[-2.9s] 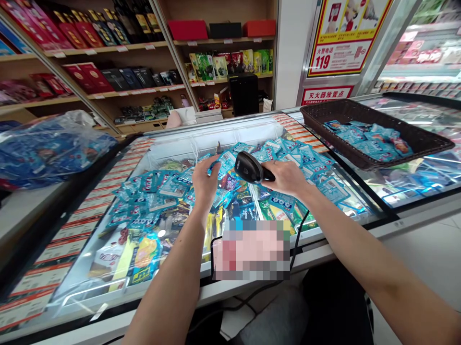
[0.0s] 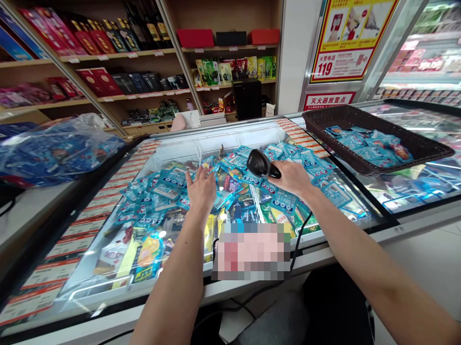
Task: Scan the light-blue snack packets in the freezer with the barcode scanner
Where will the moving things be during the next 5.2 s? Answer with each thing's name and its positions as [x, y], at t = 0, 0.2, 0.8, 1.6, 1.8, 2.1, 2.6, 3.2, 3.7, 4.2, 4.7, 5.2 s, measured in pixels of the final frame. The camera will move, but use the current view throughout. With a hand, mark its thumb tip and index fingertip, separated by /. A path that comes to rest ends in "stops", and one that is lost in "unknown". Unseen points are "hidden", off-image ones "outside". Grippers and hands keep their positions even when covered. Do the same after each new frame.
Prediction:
black barcode scanner: [261, 165] [261, 166] [263, 164] [266, 157] [265, 158] [263, 159] [263, 161] [262, 163] [259, 168] [250, 171] [245, 176] [246, 175]
light-blue snack packet: hidden hidden hidden hidden hidden hidden [233, 163] [236, 162] [221, 163] [217, 168] stops
left hand: [214, 180]/[217, 172] [214, 179]/[209, 174] [208, 182]/[205, 177] [235, 161]/[234, 153] [241, 158]/[242, 150] [244, 164]/[244, 159] [233, 168]/[234, 164] [242, 168]/[233, 163] [217, 168]/[213, 167] [215, 173]/[211, 171] stops
right hand: [269, 176]/[271, 168] [269, 177]/[271, 169] [271, 175]/[273, 167] [272, 169]/[276, 163] [271, 170]/[274, 164] [270, 171]/[274, 165] [270, 172]/[273, 165] [269, 174]/[272, 165] [268, 179]/[270, 169] [264, 180]/[258, 168] [256, 185]/[253, 173] [256, 184]/[256, 173]

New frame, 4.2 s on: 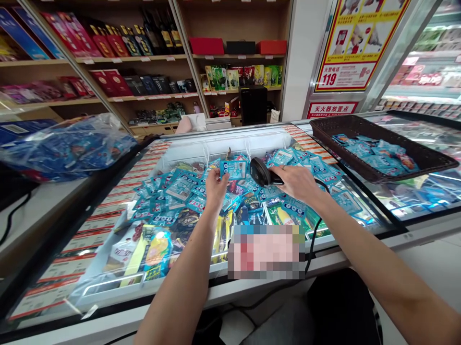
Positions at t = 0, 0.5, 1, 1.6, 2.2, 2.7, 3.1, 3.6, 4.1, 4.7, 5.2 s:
light-blue snack packet: [233, 170] [234, 169] [233, 170] [233, 170] [235, 170] [234, 168] [201, 177] [208, 181] [203, 180] stops
light-blue snack packet: hidden hidden hidden hidden hidden hidden hidden [250, 184] [250, 184] [245, 179] [235, 169]
left hand: [229, 174]/[225, 173] [230, 174]/[226, 173] [230, 174]/[226, 173] [231, 174]/[226, 174] [231, 174]/[226, 173] [229, 173]/[224, 170] [215, 177]/[209, 167] [225, 182]/[229, 178] [241, 180]/[236, 178] [249, 187]/[237, 172] [234, 176]/[229, 167]
right hand: [277, 183]/[272, 171] [270, 187]/[267, 176] [269, 186]/[269, 176] [267, 183]/[267, 173] [267, 184]/[267, 174] [269, 185]/[268, 173] [271, 184]/[271, 173] [273, 183]/[274, 172] [275, 181]/[276, 169] [275, 181]/[275, 170] [272, 184]/[273, 173]

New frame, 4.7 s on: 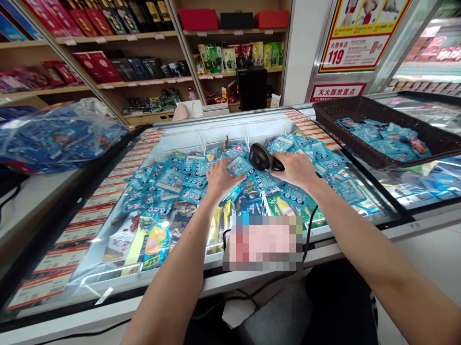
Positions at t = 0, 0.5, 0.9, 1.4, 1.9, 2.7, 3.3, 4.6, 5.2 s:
light-blue snack packet: [240, 168] [229, 157] [231, 158] [231, 160] [232, 160] [215, 169] [201, 171] hidden hidden
light-blue snack packet: hidden hidden hidden hidden hidden [267, 179] [267, 179] [262, 177] [257, 177]
left hand: [245, 176]/[232, 161] [228, 164]/[223, 154] [228, 163]/[223, 151] [230, 164]/[229, 153] [230, 164]/[228, 153] [231, 171]/[234, 165] [213, 171]/[219, 165] [266, 185]/[258, 170] [257, 183]/[253, 170]

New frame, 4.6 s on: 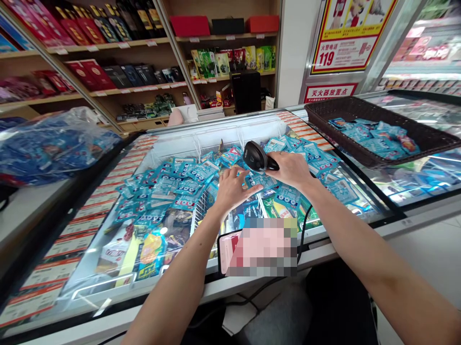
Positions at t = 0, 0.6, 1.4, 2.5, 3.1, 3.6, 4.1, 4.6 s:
black barcode scanner: [258, 157] [259, 158] [259, 157] [251, 170] [254, 164] [264, 153] stops
light-blue snack packet: [255, 180] [250, 181] [229, 167] [224, 164] [207, 169] [201, 174] stops
light-blue snack packet: hidden hidden hidden hidden hidden [252, 167] [252, 167] [241, 172]
left hand: [260, 188]/[251, 173] [251, 187]/[247, 174] [226, 170]/[222, 161] [221, 169]/[216, 160] [220, 174]/[221, 163] [217, 175]/[221, 169] [248, 181]/[250, 175] [239, 175]/[238, 165]
right hand: [266, 169]/[268, 158] [267, 168]/[270, 159] [267, 168]/[269, 159] [262, 178]/[261, 167] [263, 174]/[264, 163] [271, 165]/[276, 157] stops

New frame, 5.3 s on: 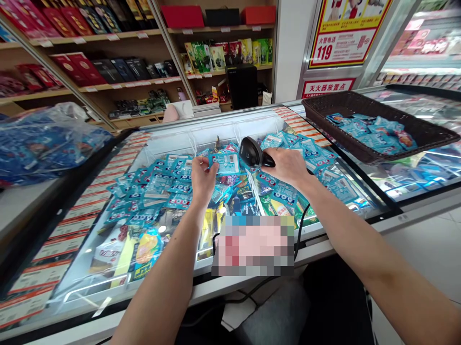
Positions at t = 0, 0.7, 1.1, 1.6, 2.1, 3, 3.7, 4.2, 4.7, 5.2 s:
black barcode scanner: [254, 153] [249, 164] [249, 164] [255, 153] [262, 147] [266, 143] [264, 148] [259, 156] [257, 161] [256, 161]
light-blue snack packet: [225, 163] [222, 162] [222, 161] [192, 167] [201, 172] [198, 168] hidden hidden hidden hidden
light-blue snack packet: hidden hidden hidden hidden hidden [252, 164] [237, 157] [233, 157] stops
left hand: [217, 165]/[209, 162] [216, 163]/[207, 161] [216, 162]/[207, 160] [208, 164]/[202, 156] [222, 172]/[223, 169] [244, 170]/[242, 160] [240, 164]/[230, 151] [231, 159]/[225, 150] stops
right hand: [262, 165]/[266, 156] [260, 172]/[259, 163] [260, 172]/[259, 163] [264, 165]/[266, 155] [267, 160]/[272, 151] [271, 154]/[277, 148] [270, 162]/[275, 153] [268, 167]/[270, 158] [266, 173]/[267, 161] [266, 173]/[266, 161]

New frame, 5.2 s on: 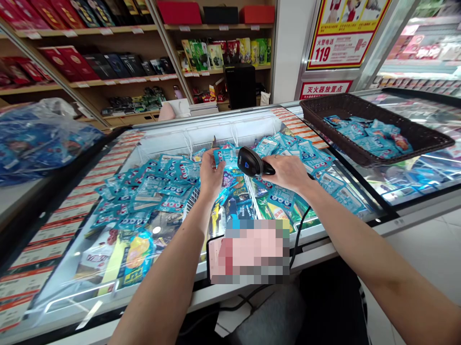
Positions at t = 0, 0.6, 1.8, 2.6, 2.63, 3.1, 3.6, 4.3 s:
black barcode scanner: [253, 163] [256, 160] [263, 149] [301, 129] [302, 128] [316, 142] [337, 127] [342, 130]
light-blue snack packet: [228, 158] [225, 158] [193, 169] hidden hidden hidden hidden hidden
left hand: [225, 160]/[219, 151] [220, 160]/[210, 146] [205, 169]/[210, 163] [274, 185]/[270, 158] [280, 188]/[276, 159] [281, 179]/[284, 161] [312, 180]/[315, 166] [321, 201]/[326, 179]
right hand: [262, 176]/[263, 163] [265, 170]/[266, 160] [270, 163]/[274, 154] [298, 140]/[302, 146] [301, 141]/[303, 147] [315, 155]/[315, 162] [338, 140]/[333, 154] [342, 142]/[338, 157]

